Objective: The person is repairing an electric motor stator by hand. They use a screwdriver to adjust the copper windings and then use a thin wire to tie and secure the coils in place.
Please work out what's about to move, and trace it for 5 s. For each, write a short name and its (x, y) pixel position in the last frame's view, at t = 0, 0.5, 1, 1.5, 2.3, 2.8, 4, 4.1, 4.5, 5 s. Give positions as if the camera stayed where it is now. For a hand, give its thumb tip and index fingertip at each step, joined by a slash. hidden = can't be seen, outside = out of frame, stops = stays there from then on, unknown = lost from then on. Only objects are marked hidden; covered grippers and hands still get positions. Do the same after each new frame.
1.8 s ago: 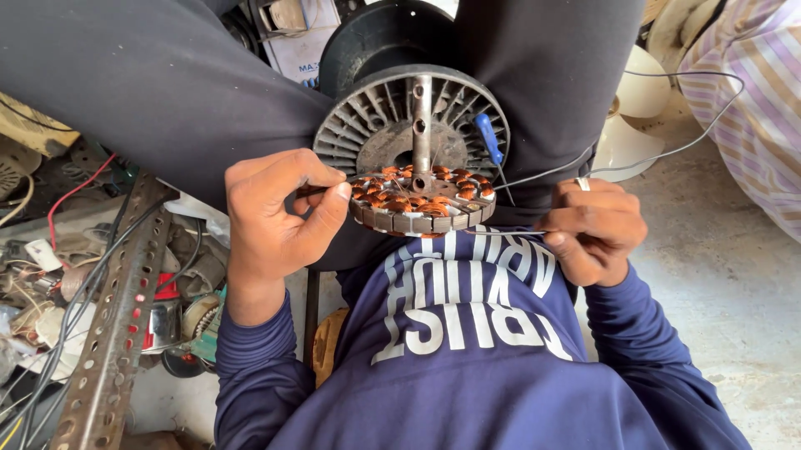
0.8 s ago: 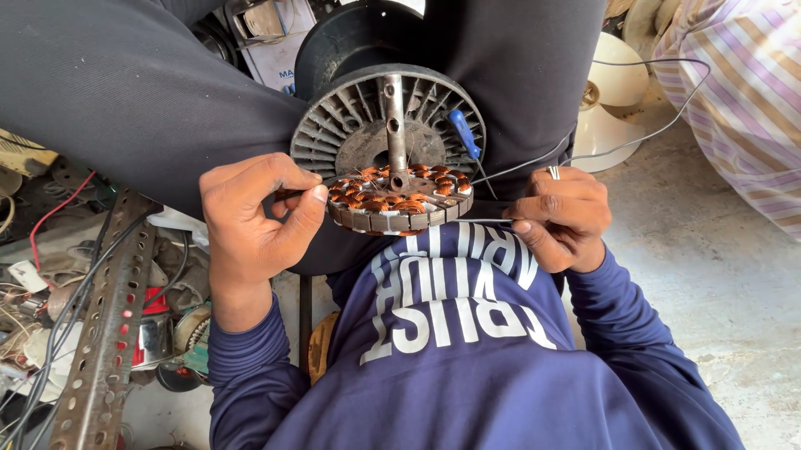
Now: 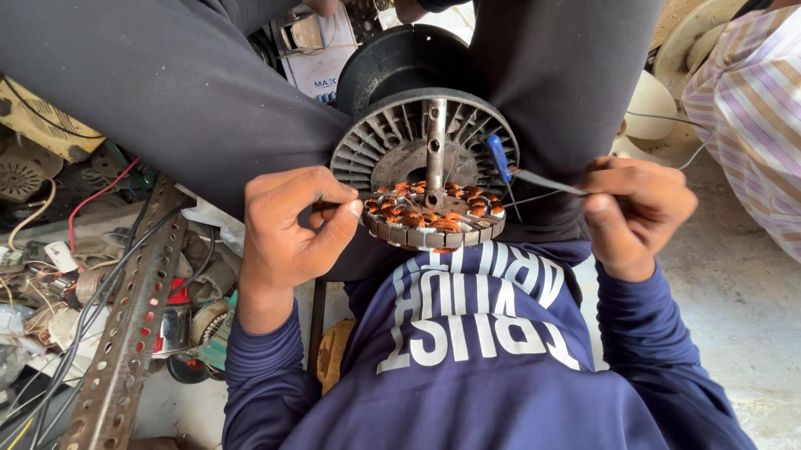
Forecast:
grey wire lead with stripped tip: (566, 189) (508, 181) (513, 185) (524, 181) (591, 166) (543, 215) (529, 220) (513, 238) (571, 218) (545, 210)
dark wire lead with stripped tip: (365, 200) (362, 191) (365, 194) (362, 189) (333, 186) (354, 242) (309, 370) (280, 216) (388, 177) (389, 178)
left hand: (354, 197)/(345, 201) (352, 193)/(343, 196) (355, 195)/(347, 199) (350, 190)/(342, 194) (339, 186)/(343, 179) (354, 251)/(361, 236) (286, 344)/(266, 334) (272, 243)/(270, 252) (365, 181)/(360, 177) (368, 181)/(366, 173)
right hand: (586, 197)/(581, 194) (528, 178)/(530, 176) (533, 180)/(535, 179) (545, 178)/(546, 176) (601, 194)/(591, 190) (546, 243)/(538, 228) (560, 226)/(546, 228) (553, 235)/(539, 238) (591, 218)/(574, 223) (574, 213)/(558, 214)

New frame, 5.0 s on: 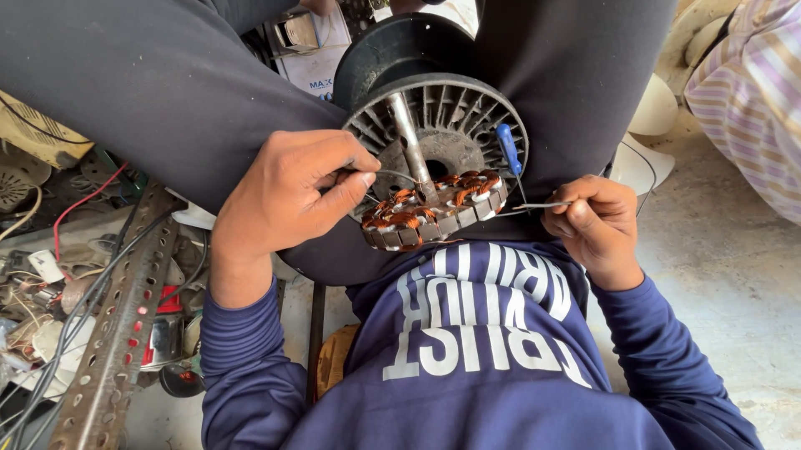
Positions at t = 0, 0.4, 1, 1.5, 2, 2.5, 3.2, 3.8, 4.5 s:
motor stator with copper coils and steel shaft: (433, 210) (433, 210) (433, 210) (433, 210) (433, 210) (433, 210) (433, 210) (424, 209) (385, 198)
grey wire lead with stripped tip: (548, 205) (522, 203) (517, 201) (515, 202) (529, 225) (532, 212) (581, 177) (526, 152) (557, 93)
dark wire lead with stripped tip: (390, 172) (386, 168) (384, 168) (384, 163) (323, 216) (332, 212) (302, 191) (345, 232) (306, 196)
left hand: (369, 176)/(366, 168) (365, 171)/(360, 164) (365, 171)/(359, 166) (361, 164)/(359, 159) (300, 194)/(299, 192) (311, 198)/(310, 203) (289, 198)/(292, 201) (336, 237)/(347, 234) (298, 201)/(288, 203)
right hand: (579, 206)/(562, 209) (554, 205)/(540, 206) (541, 201)/(527, 203) (543, 202)/(532, 203) (559, 233)/(546, 224) (558, 227)/(551, 215) (584, 218)/(582, 199) (503, 184)/(517, 171) (576, 97)/(574, 92)

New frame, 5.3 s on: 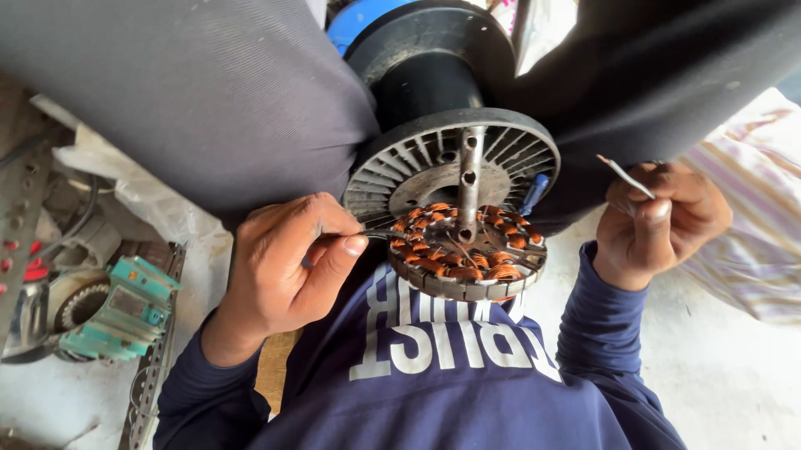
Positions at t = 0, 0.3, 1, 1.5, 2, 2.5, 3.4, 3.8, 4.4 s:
motor stator with copper coils and steel shaft: (467, 250) (467, 250) (470, 301) (473, 301) (464, 300) (464, 303) (474, 303) (474, 286) (474, 271)
grey wire lead with stripped tip: (636, 185) (639, 195) (600, 277) (589, 279) (582, 260) (578, 257) (586, 255) (593, 242) (607, 199)
dark wire lead with stripped tip: (378, 234) (355, 253) (410, 331) (415, 336) (417, 318) (431, 338) (420, 348) (380, 333) (379, 321)
left hand: (359, 229)/(343, 235) (352, 251)/(354, 244) (404, 336)/(403, 324) (409, 341)/(405, 329) (405, 335)/(403, 321) (420, 342)/(428, 306) (419, 351)/(404, 354) (385, 345)/(394, 313) (377, 337)/(381, 312)
right hand: (661, 202)/(646, 193) (640, 230)/(635, 208) (585, 296)/(570, 279) (576, 304)/(566, 280) (573, 297)/(560, 272) (571, 293)/(558, 272) (580, 287)/(563, 271) (591, 279)/(572, 263) (605, 251)/(587, 240)

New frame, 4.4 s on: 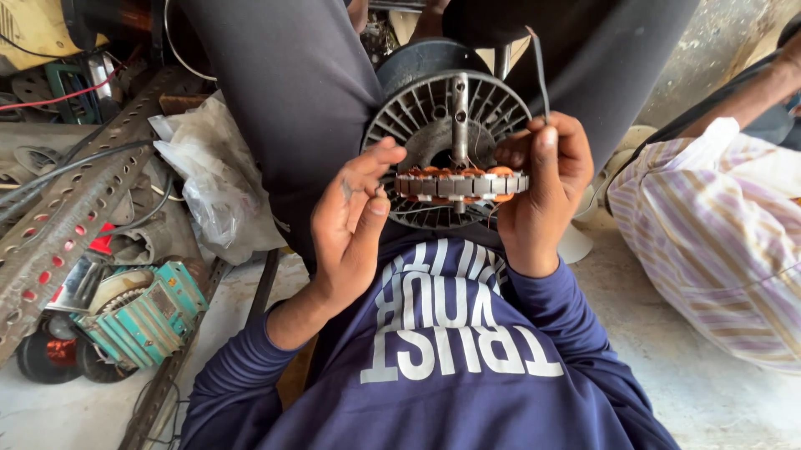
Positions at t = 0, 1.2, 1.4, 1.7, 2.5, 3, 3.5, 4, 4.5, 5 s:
grey wire lead with stripped tip: (543, 90) (526, 149) (527, 146) (523, 142) (572, 131) (569, 154) (552, 173) (528, 172) stops
dark wire lead with stripped tip: (380, 188) (399, 199) (399, 198) (396, 196) (350, 183) (378, 134) (400, 156) stops
left hand: (379, 197)/(382, 185) (390, 210)/(386, 222) (390, 210)/(386, 222) (388, 211)/(384, 222) (339, 201)/(340, 210) (367, 134)/(362, 139) (386, 162)/(380, 154) (378, 162)/(379, 150) stops
right hand: (554, 135)/(540, 134) (545, 145)/(542, 142) (546, 142)/(545, 140) (544, 140)/(542, 139) (601, 145)/(589, 138) (593, 169)/(582, 164) (575, 162)/(572, 165) (551, 149)/(551, 151) (545, 146)/(551, 144) (551, 146)/(554, 143)

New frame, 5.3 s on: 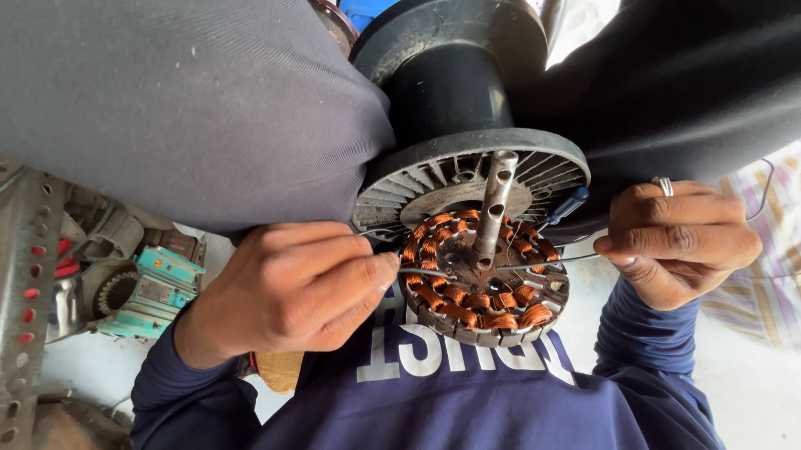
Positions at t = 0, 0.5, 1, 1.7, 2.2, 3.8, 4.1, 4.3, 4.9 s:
grey wire lead with stripped tip: (571, 259) (575, 259) (576, 253) (635, 353) (597, 366) hidden (695, 138) outside hidden
dark wire lead with stripped tip: (416, 271) (440, 269) (445, 260) hidden hidden outside outside hidden hidden
left hand: (387, 275)/(388, 261) (412, 272)/(408, 266) (420, 265)/(412, 259) outside outside outside outside outside outside
right hand: (610, 246)/(612, 232) (617, 247)/(615, 235) (619, 240)/(618, 231) (660, 385)/(661, 370) (502, 359)/(516, 371) unknown

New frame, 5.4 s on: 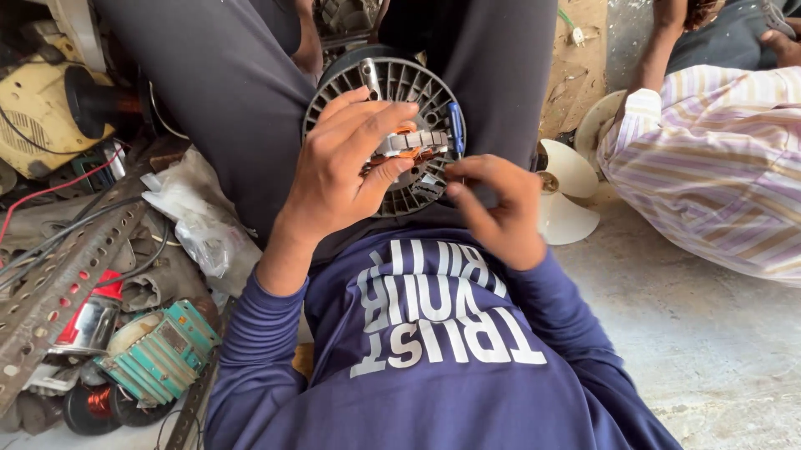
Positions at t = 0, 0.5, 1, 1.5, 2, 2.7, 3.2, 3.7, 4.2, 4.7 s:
motor stator with copper coils and steel shaft: (398, 143) (403, 147) (410, 150) stops
left hand: (412, 157)/(407, 104) (391, 184)/(367, 159) (410, 174)/(409, 162) (411, 167)/(402, 159) (410, 168)/(399, 164) (394, 169)/(399, 161) (406, 179)/(421, 163) (385, 183)/(394, 173) (385, 177)/(393, 173) (395, 168)/(398, 162)
right hand: (460, 182)/(459, 170) (414, 172)/(429, 151) (424, 157)/(433, 149) (413, 170)/(421, 160) (406, 186)/(429, 163) (410, 173)/(423, 159) (420, 172)/(429, 160) (419, 187)/(435, 162) (428, 160)/(439, 156) (437, 177)/(445, 169)

